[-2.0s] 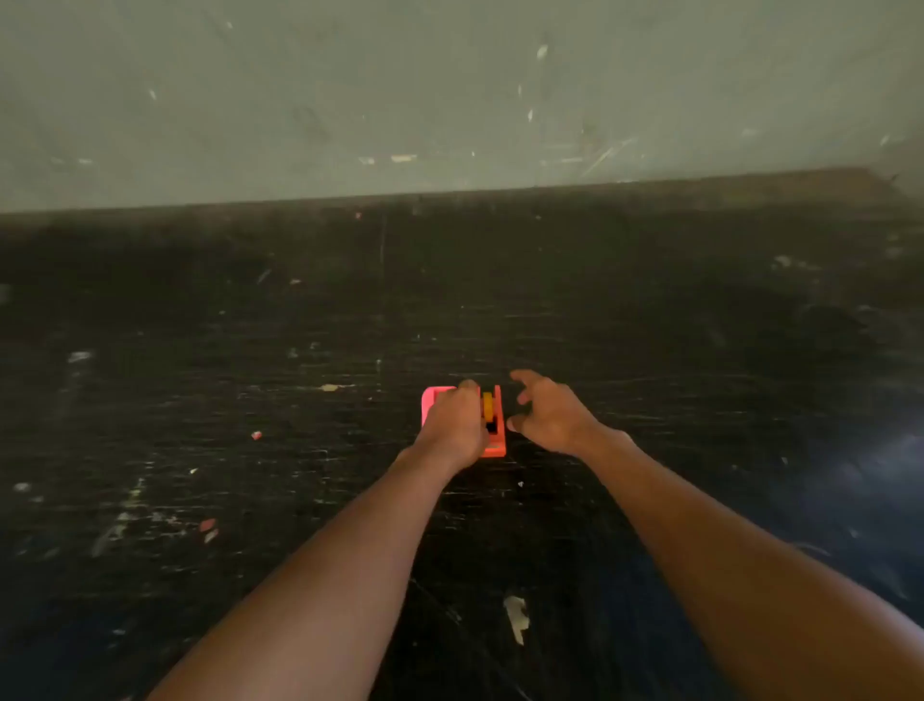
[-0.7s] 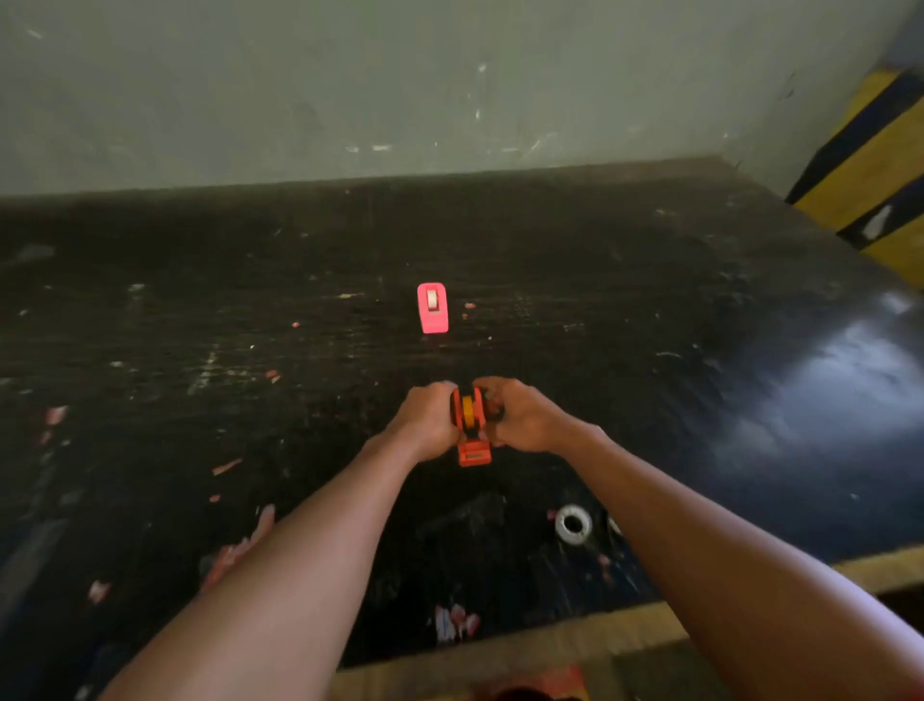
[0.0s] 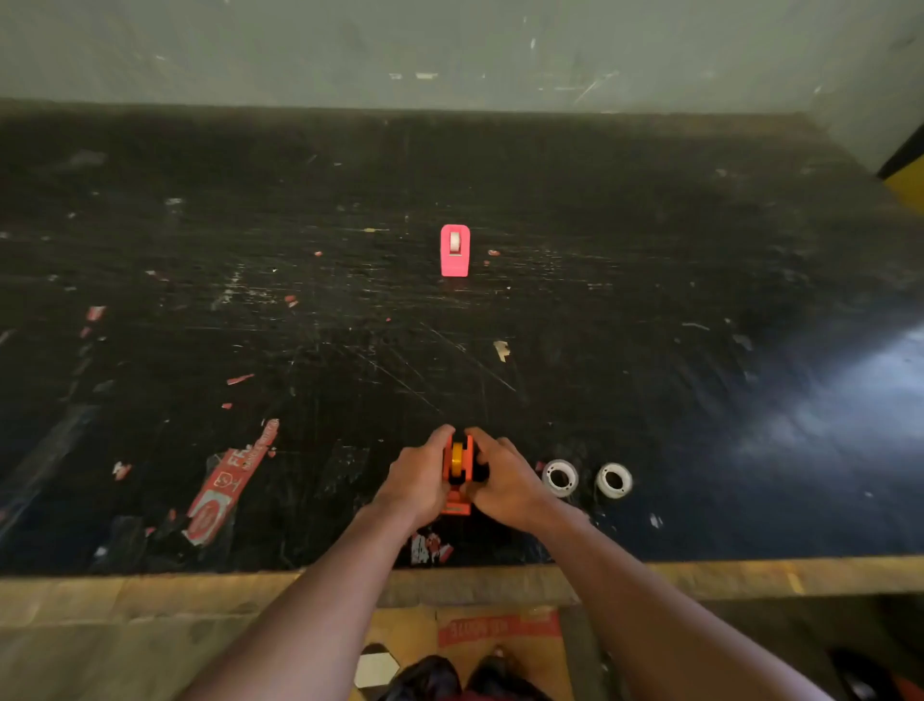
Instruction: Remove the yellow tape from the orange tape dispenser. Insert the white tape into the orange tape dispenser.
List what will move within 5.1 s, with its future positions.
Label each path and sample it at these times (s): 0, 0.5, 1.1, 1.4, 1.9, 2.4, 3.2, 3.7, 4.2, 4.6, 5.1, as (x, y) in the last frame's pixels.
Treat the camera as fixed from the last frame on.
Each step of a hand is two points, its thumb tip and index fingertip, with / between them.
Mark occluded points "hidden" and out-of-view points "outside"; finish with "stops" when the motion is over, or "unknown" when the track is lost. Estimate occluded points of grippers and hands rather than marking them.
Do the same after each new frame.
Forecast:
orange tape dispenser side plate: (448, 476) (449, 469) (429, 475) (383, 473) (372, 481) stops
yellow tape roll: (456, 460) (460, 457) (451, 460) (452, 459) (454, 462) (454, 460) (435, 436) (513, 457) (560, 485) (556, 485) hidden
white tape roll: (560, 478) (560, 478) (560, 478) (560, 478) (560, 478) (560, 478) (559, 480) (558, 480) (616, 441) (569, 428) (443, 421)
left hand: (445, 472)/(449, 417) (452, 476)/(450, 421) (434, 477)/(435, 430) (381, 474)/(384, 428) (446, 462)/(446, 421) (454, 473)/(457, 436) (443, 450)/(444, 406) (511, 470)/(516, 423) (551, 492)/(557, 455) (527, 425)/(534, 417) (439, 415)/(439, 408)
right hand: (465, 489)/(454, 448) (464, 484)/(456, 428) (462, 483)/(462, 426) (462, 483)/(467, 424) (459, 488)/(465, 426) (460, 487)/(465, 429) (492, 477)/(503, 418) (569, 498)/(549, 451) (627, 464)/(608, 420) (567, 454)/(560, 409) (464, 465)/(466, 402)

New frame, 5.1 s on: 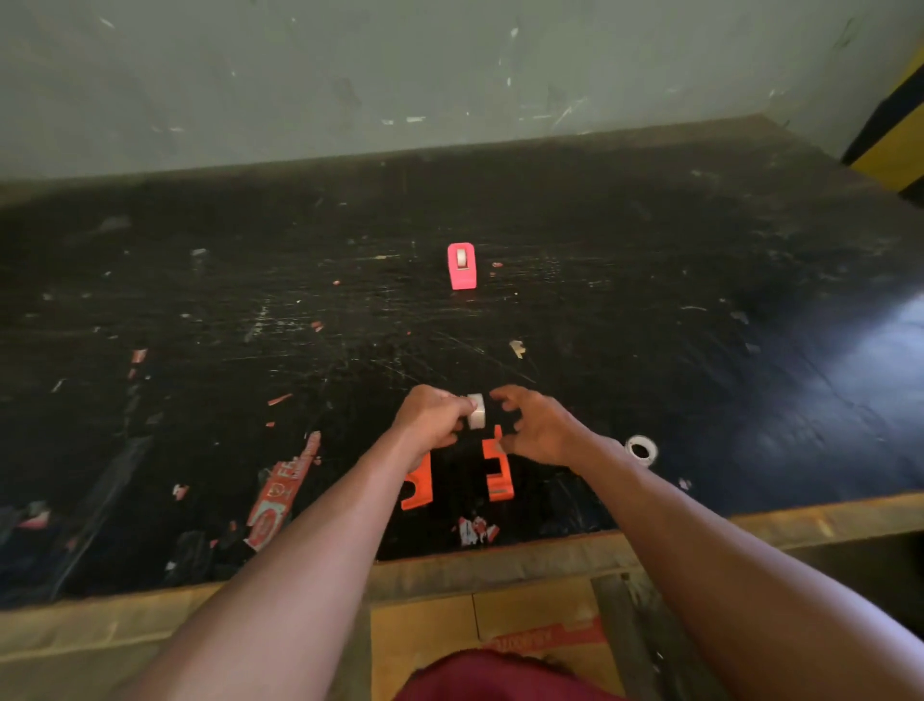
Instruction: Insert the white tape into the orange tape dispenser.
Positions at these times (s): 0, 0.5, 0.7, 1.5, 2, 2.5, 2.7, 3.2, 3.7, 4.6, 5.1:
orange tape dispenser half with cutter: (498, 464) (499, 462) (492, 442) (470, 443) (479, 442) (486, 437) (489, 436) (487, 435) (479, 438) (482, 429) (475, 420)
orange tape dispenser side plate: (417, 480) (417, 480) (417, 480) (417, 480) (415, 474) (412, 442) (423, 436) (438, 427) (448, 436) (461, 426) (456, 416)
white tape roll: (475, 411) (463, 431) (462, 426) (460, 423) (472, 424) (481, 418) (485, 415) (480, 415) (472, 418) (472, 408) (467, 401)
left hand: (470, 404)/(470, 399) (459, 420)/(458, 418) (457, 412)/(459, 416) (456, 406)/(464, 413) (426, 435)/(399, 433) (407, 428)/(402, 422) (420, 420)/(414, 401) (444, 410)/(451, 423) (447, 415)/(455, 409) (457, 426)/(458, 411) (460, 433)/(454, 398)
right hand: (499, 447)/(493, 392) (500, 468)/(506, 420) (492, 453)/(499, 406) (470, 451)/(467, 396) (483, 450)/(478, 400) (491, 443)/(484, 394) (494, 441)/(487, 392) (490, 440)/(484, 392) (480, 445)/(475, 397) (483, 434)/(479, 395) (479, 426)/(477, 385)

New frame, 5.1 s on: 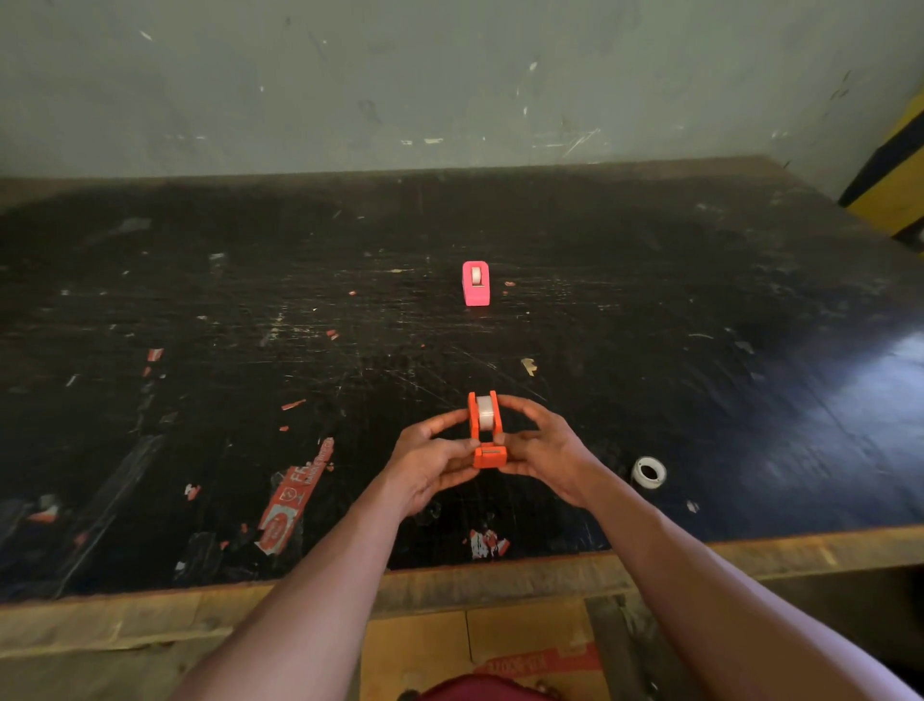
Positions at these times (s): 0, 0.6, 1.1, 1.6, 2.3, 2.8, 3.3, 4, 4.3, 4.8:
orange tape dispenser half with cutter: (494, 432) (454, 427) (461, 422) (535, 355) (539, 303) (528, 287) stops
orange tape dispenser side plate: (475, 428) (425, 423) (434, 413) (522, 341) (530, 286) (517, 271) stops
white tape roll: (485, 413) (446, 407) (454, 403) (527, 342) (534, 292) (521, 278) stops
left hand: (478, 445)/(471, 410) (441, 436)/(436, 404) (452, 433)/(442, 388) (526, 364)/(512, 331) (530, 306)/(524, 286) (520, 286)/(516, 276) (517, 277)/(514, 273) (515, 282)/(515, 282) stops
right hand: (496, 439)/(495, 398) (453, 437)/(458, 393) (462, 428)/(470, 387) (536, 359)/(537, 329) (543, 305)/(543, 282) (531, 291)/(529, 273) (530, 286)/(528, 268) (521, 272)/(515, 262) (520, 272)/(518, 269) (524, 261)/(522, 268)

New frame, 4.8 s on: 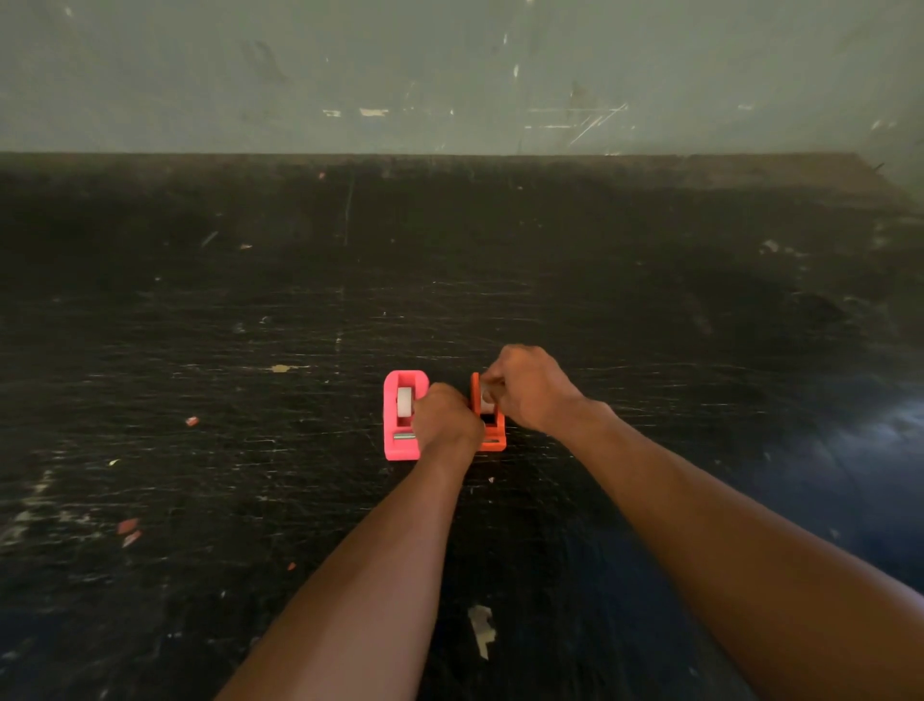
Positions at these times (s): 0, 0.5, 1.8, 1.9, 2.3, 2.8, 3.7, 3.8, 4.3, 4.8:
right hand: (491, 386)/(488, 393) (488, 380)/(486, 395) (499, 447)/(480, 443) (495, 458)/(477, 449) (491, 466)/(482, 457) (487, 461)/(484, 448) (486, 447)/(494, 419) (487, 445)/(494, 420) (488, 443)/(495, 419) (500, 454)/(498, 423)

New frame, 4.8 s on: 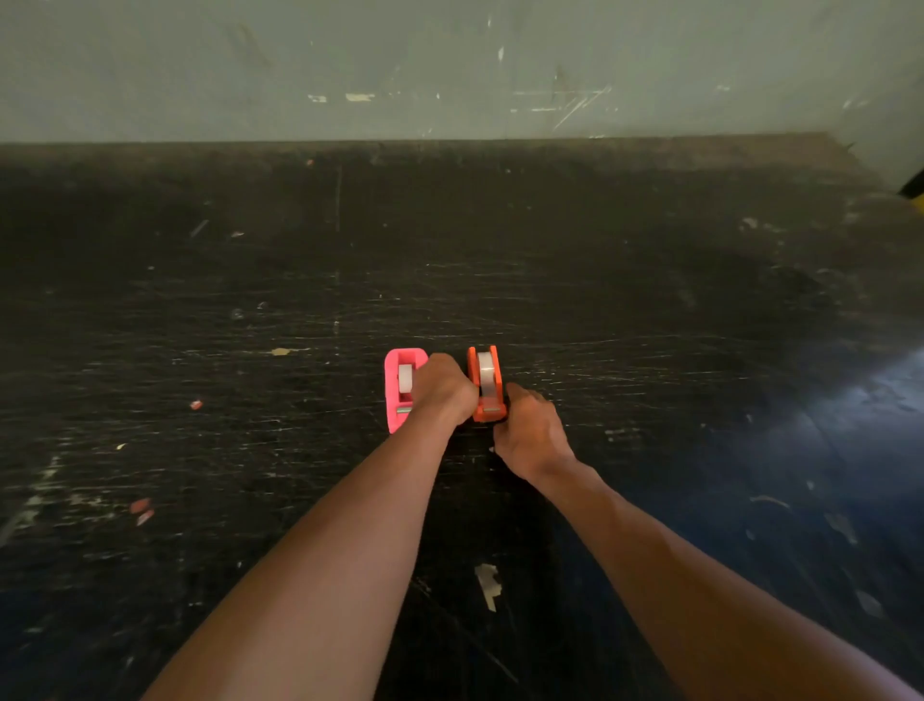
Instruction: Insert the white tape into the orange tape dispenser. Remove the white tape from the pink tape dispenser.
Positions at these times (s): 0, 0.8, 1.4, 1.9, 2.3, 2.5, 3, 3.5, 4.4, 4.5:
pink tape dispenser: (406, 390) (408, 391) (400, 493) outside outside outside outside outside stops
thin white tape roll: (406, 379) (408, 378) (399, 465) outside outside outside outside outside outside outside
left hand: (463, 387)/(459, 378) (391, 396)/(386, 350) (381, 505)/(365, 418) outside/(352, 689) outside outside outside outside outside outside
right hand: (499, 425)/(496, 397) (422, 388)/(424, 354) (422, 488)/(423, 429) outside outside outside outside outside outside outside

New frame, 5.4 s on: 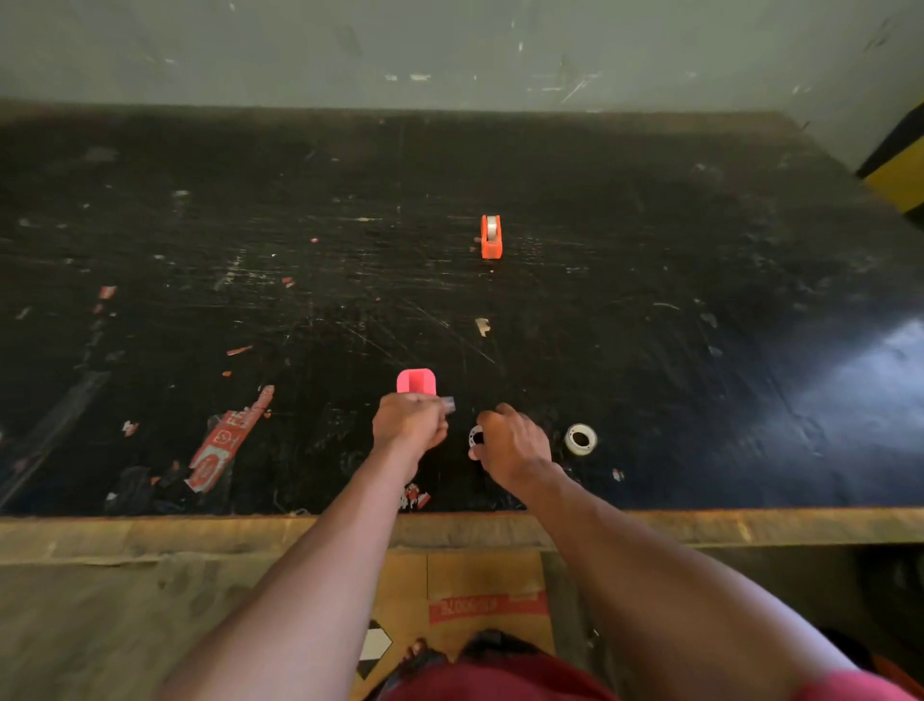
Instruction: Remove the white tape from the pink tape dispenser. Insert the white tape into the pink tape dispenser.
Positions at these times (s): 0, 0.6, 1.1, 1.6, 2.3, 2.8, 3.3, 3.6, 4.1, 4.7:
white tape roll: (580, 439) (573, 441) (572, 435) (482, 377) (394, 373) (413, 361) (418, 361) (400, 359) (365, 359) (393, 354)
small grey tape spindle: (446, 405) (497, 430) (503, 443) (436, 373) (363, 370) (397, 359) (408, 362) (390, 359) (352, 359) (381, 353)
left hand: (448, 402)/(441, 399) (494, 428)/(494, 425) (505, 439)/(503, 438) (431, 373)/(434, 365) (352, 372)/(363, 361) (390, 357)/(399, 352) (399, 369)/(409, 357) (383, 365)/(394, 354) (349, 363)/(356, 354) (375, 359)/(383, 347)
right hand: (477, 447)/(482, 422) (575, 466)/(554, 406) (576, 444)/(557, 429) (480, 385)/(477, 366) (382, 384)/(383, 357) (403, 368)/(406, 346) (415, 369)/(414, 346) (397, 365)/(396, 344) (358, 366)/(361, 348) (385, 360)/(388, 343)

